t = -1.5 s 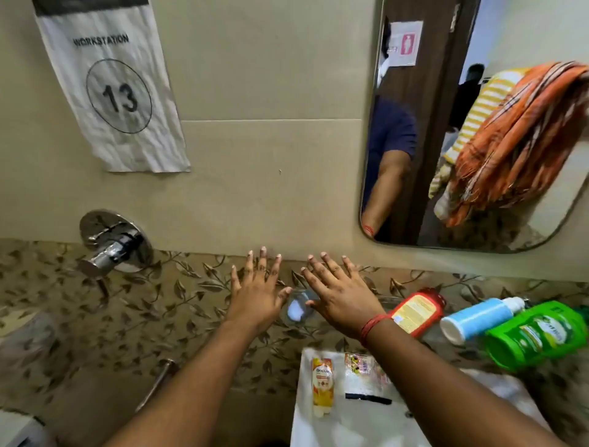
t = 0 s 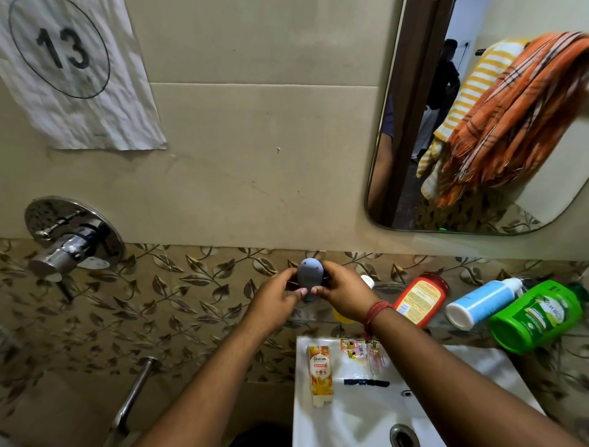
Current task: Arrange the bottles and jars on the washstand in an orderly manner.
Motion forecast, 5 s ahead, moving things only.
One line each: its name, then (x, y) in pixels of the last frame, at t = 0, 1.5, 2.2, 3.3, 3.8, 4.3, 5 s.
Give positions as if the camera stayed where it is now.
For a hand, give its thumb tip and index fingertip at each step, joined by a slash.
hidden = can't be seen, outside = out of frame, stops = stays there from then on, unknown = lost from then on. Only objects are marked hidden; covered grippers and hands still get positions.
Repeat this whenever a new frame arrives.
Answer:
small yellow bottle: (348, 309) (348, 299) (361, 279) stops
red bottle: (420, 301) (420, 301) (420, 301) (416, 309) (413, 309) (422, 278) (423, 269)
left hand: (305, 288)/(304, 268) (345, 309)/(345, 280) (355, 295)/(348, 270) (381, 325)/(382, 310) (401, 331)/(391, 302) (406, 308)/(422, 289) (411, 294)/(414, 276)
right hand: (311, 287)/(309, 267) (364, 307)/(346, 277) (366, 290)/(361, 264) (426, 319)/(428, 306) (411, 341)/(421, 328) (429, 310)/(430, 290) (431, 296)/(434, 275)

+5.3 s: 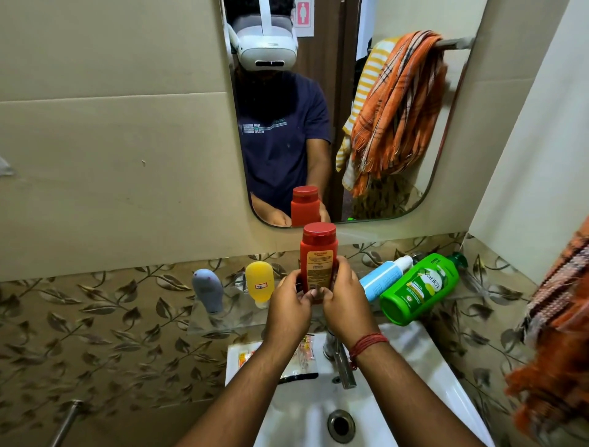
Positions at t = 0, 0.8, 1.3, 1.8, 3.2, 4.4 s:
light blue pump bottle: (383, 277) (388, 273) (374, 266) (373, 246) (380, 257) (380, 257)
green pump bottle: (420, 288) (420, 288) (420, 288) (420, 288) (411, 288) (422, 243)
left hand: (312, 288)/(311, 269) (380, 300)/(380, 274) (372, 292)/(361, 259) (376, 274)/(360, 234) (380, 295)/(375, 281) (425, 284)/(416, 250)
right hand: (327, 288)/(330, 256) (400, 298)/(397, 272) (401, 280)/(404, 261) (378, 268)/(376, 238) (427, 279)/(435, 267) (444, 272)/(452, 245)

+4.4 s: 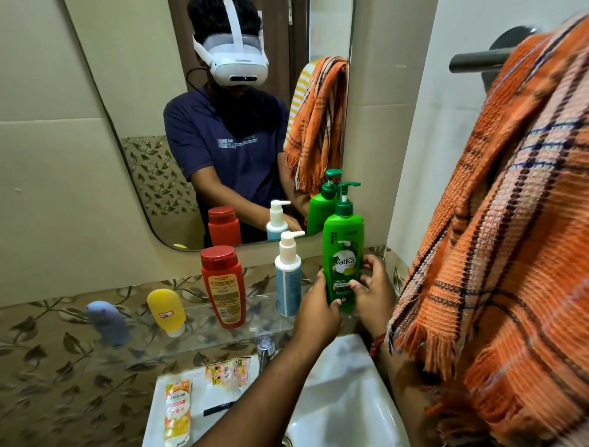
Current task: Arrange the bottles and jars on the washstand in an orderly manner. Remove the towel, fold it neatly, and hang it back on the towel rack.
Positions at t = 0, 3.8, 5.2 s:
green pump bottle: (343, 258) (363, 229) (363, 229)
orange plaid towel: (506, 240) (431, 238) outside
left hand: (338, 300)/(331, 266) (360, 292)/(388, 231) (174, 400)/(250, 421)
right hand: (355, 287)/(364, 260) (471, 222)/(511, 213) outside/(303, 434)

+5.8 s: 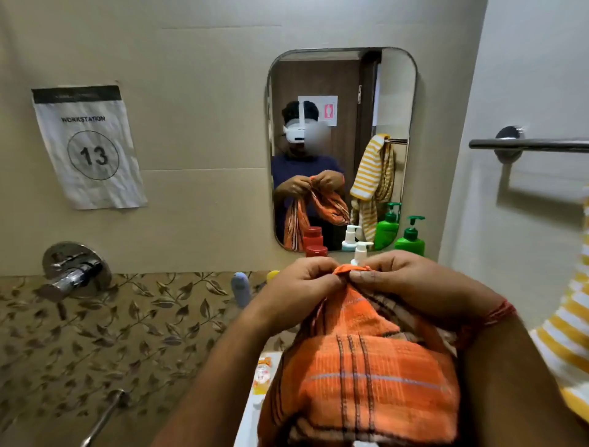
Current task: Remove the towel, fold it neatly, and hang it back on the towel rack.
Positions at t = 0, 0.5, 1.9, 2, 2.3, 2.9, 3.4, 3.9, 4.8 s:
orange plaid towel: (361, 369) (408, 333) (359, 339) (357, 342) (349, 348) (366, 354) (365, 350) (362, 336) (370, 349)
left hand: (344, 274)/(352, 284) (357, 288)/(362, 293) (298, 281)/(297, 278) (277, 286)/(277, 285) (294, 258)/(302, 259) (353, 279)/(343, 257) (315, 289)/(329, 271) (264, 292)/(269, 291) (333, 298)/(328, 275)
right hand: (352, 275)/(345, 288) (402, 228)/(388, 220) (395, 245)/(396, 251) (403, 237)/(400, 243) (366, 240)/(363, 244) (350, 248)/(346, 261) (343, 254)/(353, 266) (365, 238)/(370, 253) (350, 248)/(357, 263)

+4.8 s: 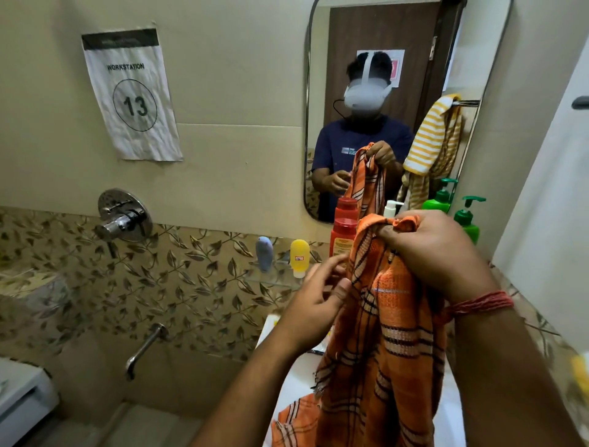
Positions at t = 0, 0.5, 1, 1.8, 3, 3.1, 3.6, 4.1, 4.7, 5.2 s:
orange plaid towel: (382, 341) (376, 332) (330, 346) (333, 351) (310, 339) (313, 344) (318, 368) (325, 365) (330, 370) (342, 373)
left hand: (349, 278)/(348, 252) (298, 281)/(308, 281) (304, 185)/(307, 196) (312, 245)/(306, 220) (264, 202)/(267, 221) (299, 221)/(295, 215) (345, 270)/(347, 249) (344, 281)/(344, 244) (351, 291)/(358, 246) (369, 298)/(370, 277)
right hand: (377, 224)/(383, 242) (395, 228)/(397, 244) (345, 247)/(346, 257) (362, 260)/(361, 277) (355, 268)/(356, 282) (356, 268)/(351, 283) (334, 268)/(328, 274) (340, 277)/(335, 285) (336, 292)/(332, 292) (352, 292)/(356, 282)

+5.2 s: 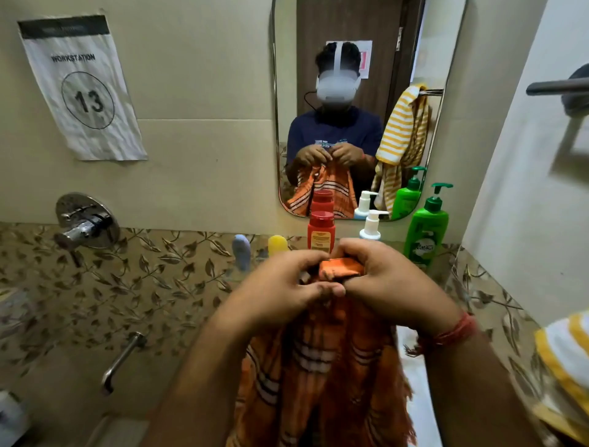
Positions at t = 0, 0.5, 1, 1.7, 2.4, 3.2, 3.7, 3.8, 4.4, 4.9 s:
orange plaid towel: (322, 369) (339, 359) (300, 348) (297, 359) (310, 352) (308, 346) (300, 353) (300, 354) (302, 347) (297, 362)
left hand: (345, 290)/(346, 269) (322, 266)/(324, 271) (283, 237)/(283, 249) (294, 213)/(302, 223) (297, 272)/(304, 258) (307, 248)/(320, 239) (296, 244)/(312, 241) (298, 247)/(311, 239) (290, 246)/(306, 245) (297, 251)/(310, 243)
right hand: (328, 286)/(332, 275) (335, 269)/(346, 277) (380, 297)/(351, 273) (291, 262)/(291, 271) (322, 257)/(312, 270) (319, 239)/(314, 257) (309, 246)/(306, 254) (307, 249)/(308, 256) (319, 246)/(312, 251) (309, 246)/(306, 258)

